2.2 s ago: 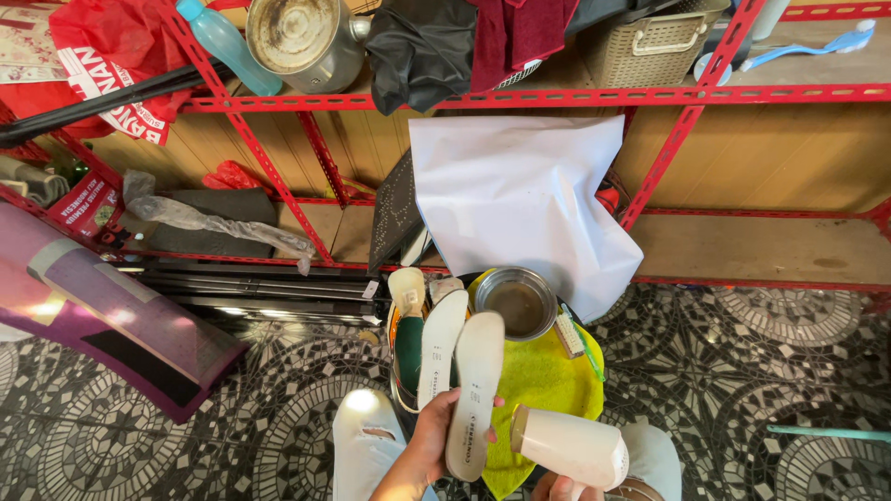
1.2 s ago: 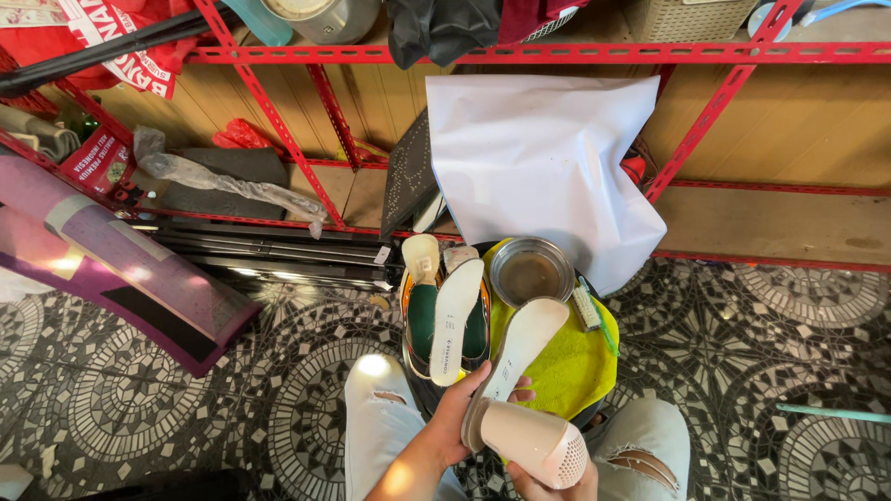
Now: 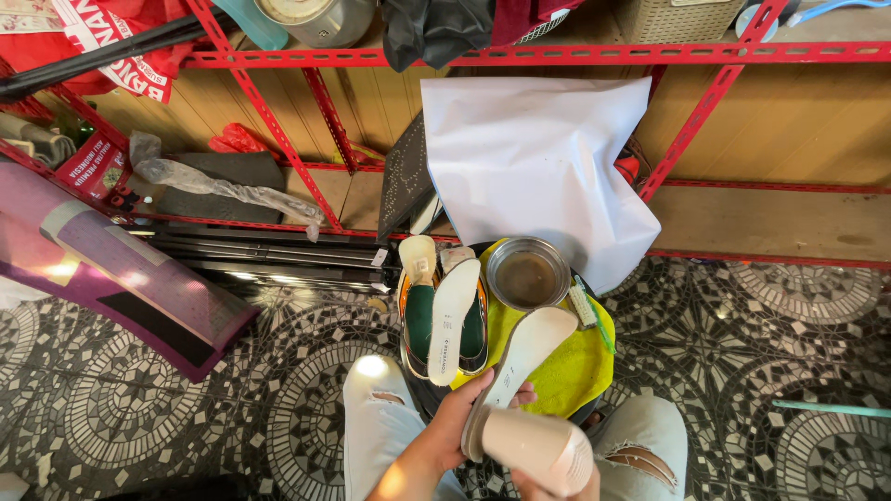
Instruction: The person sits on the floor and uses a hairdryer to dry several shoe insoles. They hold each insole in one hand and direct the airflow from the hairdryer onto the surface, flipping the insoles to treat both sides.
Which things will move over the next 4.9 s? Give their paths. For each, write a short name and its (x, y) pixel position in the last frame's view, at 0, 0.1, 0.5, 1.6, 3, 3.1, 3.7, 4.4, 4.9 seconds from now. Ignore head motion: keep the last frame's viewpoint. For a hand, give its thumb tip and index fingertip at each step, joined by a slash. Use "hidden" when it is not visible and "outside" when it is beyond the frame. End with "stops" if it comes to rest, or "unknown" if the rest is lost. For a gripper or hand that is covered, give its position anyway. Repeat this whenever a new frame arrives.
pale pink hairdryer: (535, 448) (530, 459) (531, 460) (530, 468) (533, 479) stops
right hand: (515, 468)/(547, 420) (519, 464)/(550, 417) (525, 454)/(550, 412) (508, 498)/(528, 439) (506, 499)/(527, 445) (504, 500)/(525, 447) outside/(520, 449) outside/(524, 451) (504, 495)/(525, 444)

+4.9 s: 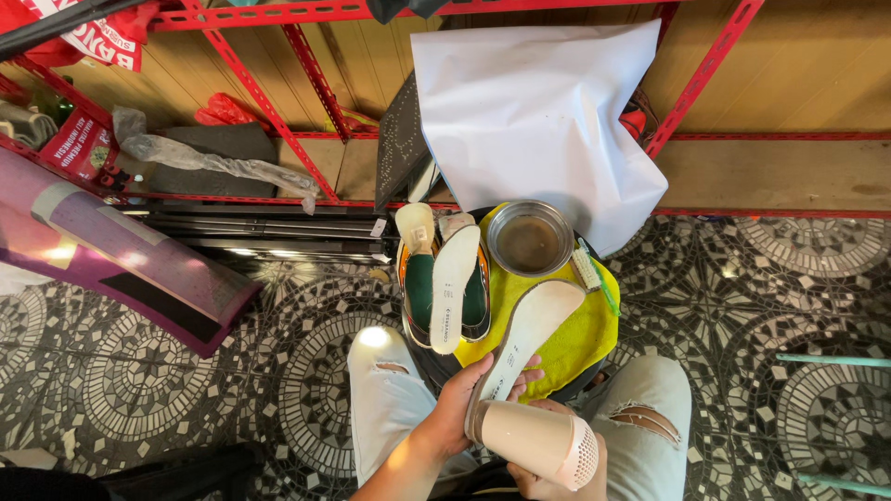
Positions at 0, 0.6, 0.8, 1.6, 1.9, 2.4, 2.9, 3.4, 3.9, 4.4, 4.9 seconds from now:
pale pink hairdryer: (539, 443) (539, 439) (538, 437) (557, 415) (585, 401) (573, 395) (574, 397) (567, 396) (588, 379) (609, 371) (614, 368)
white insole with grey underside: (518, 352) (517, 352) (517, 351) (495, 361) (489, 359) (491, 383) (512, 395) (519, 392) (501, 366) (538, 396) (539, 400)
left hand: (494, 354)/(534, 358) (492, 358)/(530, 356) (492, 359)/(529, 355) (480, 377)/(504, 340) (482, 349)/(520, 360) (488, 346)/(494, 346) (482, 364)/(526, 338) (498, 381)/(528, 334) (480, 410)/(466, 368) (540, 440)/(505, 405) (524, 452)/(546, 380)
right hand: (507, 459)/(528, 410) (515, 456)/(539, 402) (515, 455)/(540, 401) (533, 434)/(567, 386) (562, 413)/(574, 397) (542, 410)/(571, 386) (542, 414)/(580, 379) (548, 411)/(554, 398) (592, 386)/(573, 420) (609, 373)/(597, 371) (611, 369)/(601, 364)

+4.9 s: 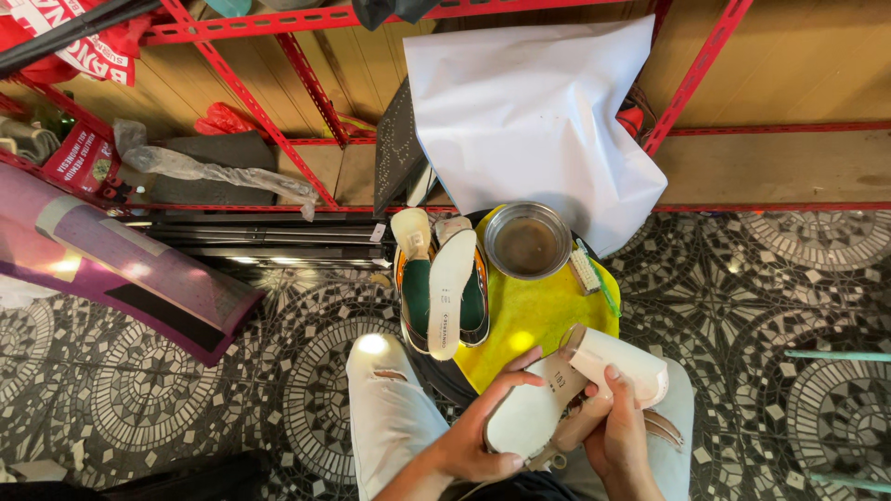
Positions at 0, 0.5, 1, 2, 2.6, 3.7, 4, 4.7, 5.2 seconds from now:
pale pink hairdryer: (617, 369) (606, 361) (608, 364) (556, 378) (542, 390) (552, 391) (551, 395) (551, 393) (578, 360)
white insole with grey underside: (540, 404) (545, 380) (540, 371) (514, 349) (514, 337) (502, 349) (491, 352) (484, 366) (512, 363)
left hand: (523, 459)/(544, 384) (454, 296)/(437, 276) (529, 388)/(544, 363) (487, 385)/(503, 326) (466, 351)/(503, 321) (467, 384)/(488, 333) (454, 382)/(477, 333) (442, 373)/(469, 345) (472, 356)/(495, 340)
right hand: (613, 370)/(604, 365) (598, 361)/(599, 359) (592, 363)/(592, 363) (530, 388)/(545, 365) (519, 406)/(534, 379) (525, 407)/(546, 382) (527, 421)/(546, 385) (530, 420)/(547, 384) (564, 372)/(563, 375)

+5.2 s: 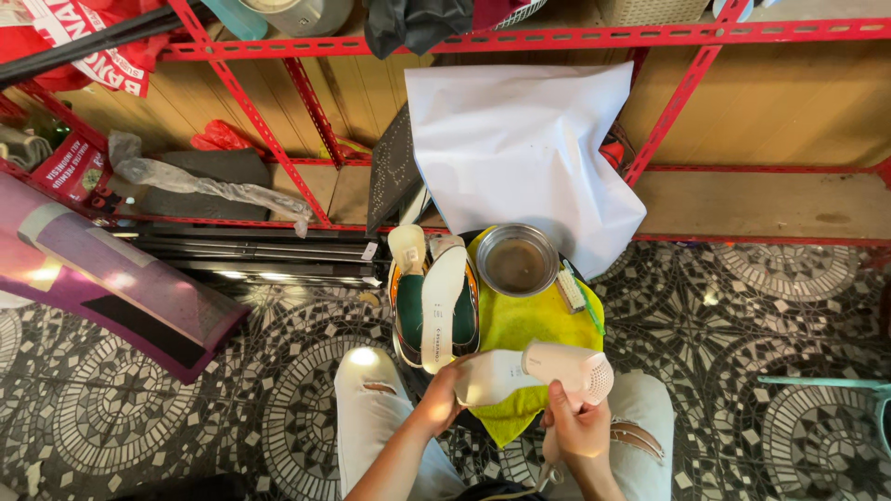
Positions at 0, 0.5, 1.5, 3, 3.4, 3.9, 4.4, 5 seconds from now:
pale pink hairdryer: (568, 372) (557, 372) (484, 374) (518, 415) (523, 423) (522, 431) (526, 435) (528, 434)
white insole with grey underside: (504, 376) (506, 380) hidden (517, 389) stops
left hand: (465, 369)/(486, 355) (511, 416)/(510, 409) (480, 416)/(469, 404) (493, 442)/(482, 421) (498, 451)/(486, 432) (497, 457)/(485, 435) (504, 461)/(484, 442) (506, 460)/(489, 444)
right hand: (555, 383)/(553, 386) (555, 394)/(549, 387) (513, 392)/(521, 384) (556, 387)/(514, 389) (543, 397)/(522, 385) (545, 399)/(527, 383) (547, 403)/(527, 386) (544, 406)/(531, 386)

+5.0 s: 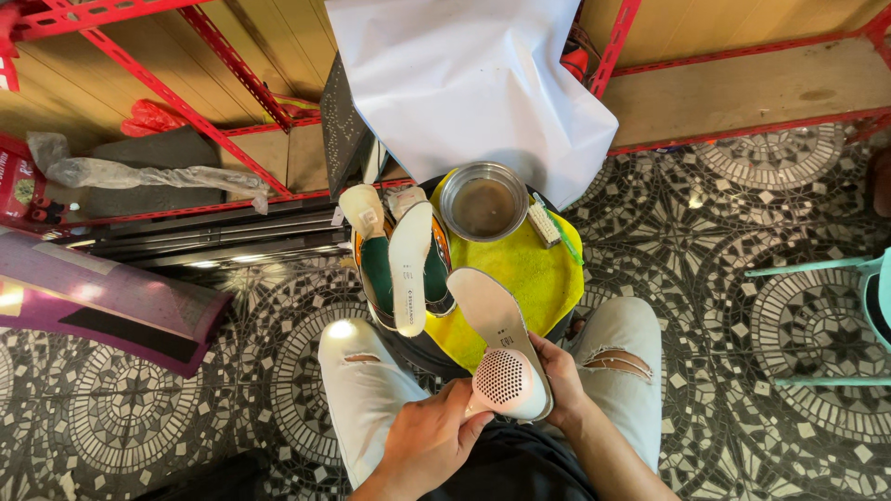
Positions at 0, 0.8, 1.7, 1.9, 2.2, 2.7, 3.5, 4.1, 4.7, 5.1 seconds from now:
pale pink hairdryer: (507, 384) (499, 375) (487, 360) (473, 347) (493, 381) (490, 377) (439, 323) (450, 334) (462, 349) (458, 339)
white insole with grey underside: (504, 338) (500, 345) (498, 352) (500, 353) (504, 345) (500, 347) (498, 357) (502, 364) stops
left hand: (487, 414)/(468, 401) (479, 404)/(463, 389) (468, 389)/(449, 381) (455, 379)/(436, 365) (470, 410)/(450, 391) (466, 407)/(449, 385) (423, 358)/(409, 342) (432, 367)/(417, 355) (442, 381)/(428, 367) (443, 373)/(430, 363)
right hand: (524, 350)/(511, 331) (525, 339)/(498, 341) (520, 341)/(493, 353) (521, 342)/(496, 354) (525, 339)/(503, 342) (522, 341)/(498, 343) (516, 343)/(483, 352) (515, 347)/(484, 358) (523, 352)/(495, 367) (524, 350)/(494, 363)

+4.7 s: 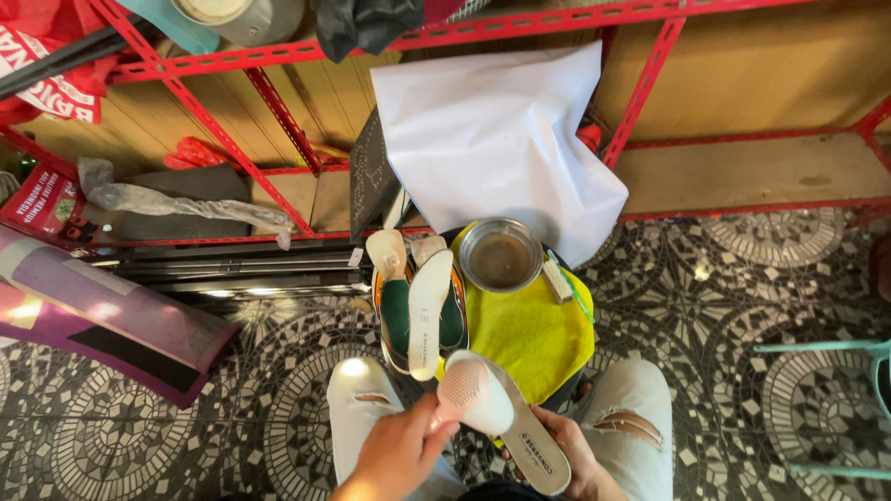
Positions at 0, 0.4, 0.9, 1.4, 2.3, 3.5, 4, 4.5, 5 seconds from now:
pale pink hairdryer: (473, 395) (470, 384) (448, 358) (434, 341) (477, 388) (463, 376) (474, 391) (474, 394) (478, 408)
white insole with grey underside: (514, 422) (514, 418) (508, 415) (507, 413) (512, 418) (531, 399) (526, 406) stops
left hand: (451, 426)/(438, 411) (453, 417)/(441, 406) (432, 388)/(420, 380) (419, 372)/(404, 365) (457, 417)/(441, 403) (443, 408)/(430, 392) (452, 422)/(437, 401) (451, 423)/(432, 416) (453, 437)/(435, 428)
right hand: (532, 405)/(502, 418) (533, 403)/(501, 415) (529, 405)/(494, 412) (530, 405)/(500, 406) (529, 408)/(503, 403) (535, 382)/(510, 389) (543, 381)/(508, 396) (538, 386)/(505, 399) (538, 388)/(505, 399)

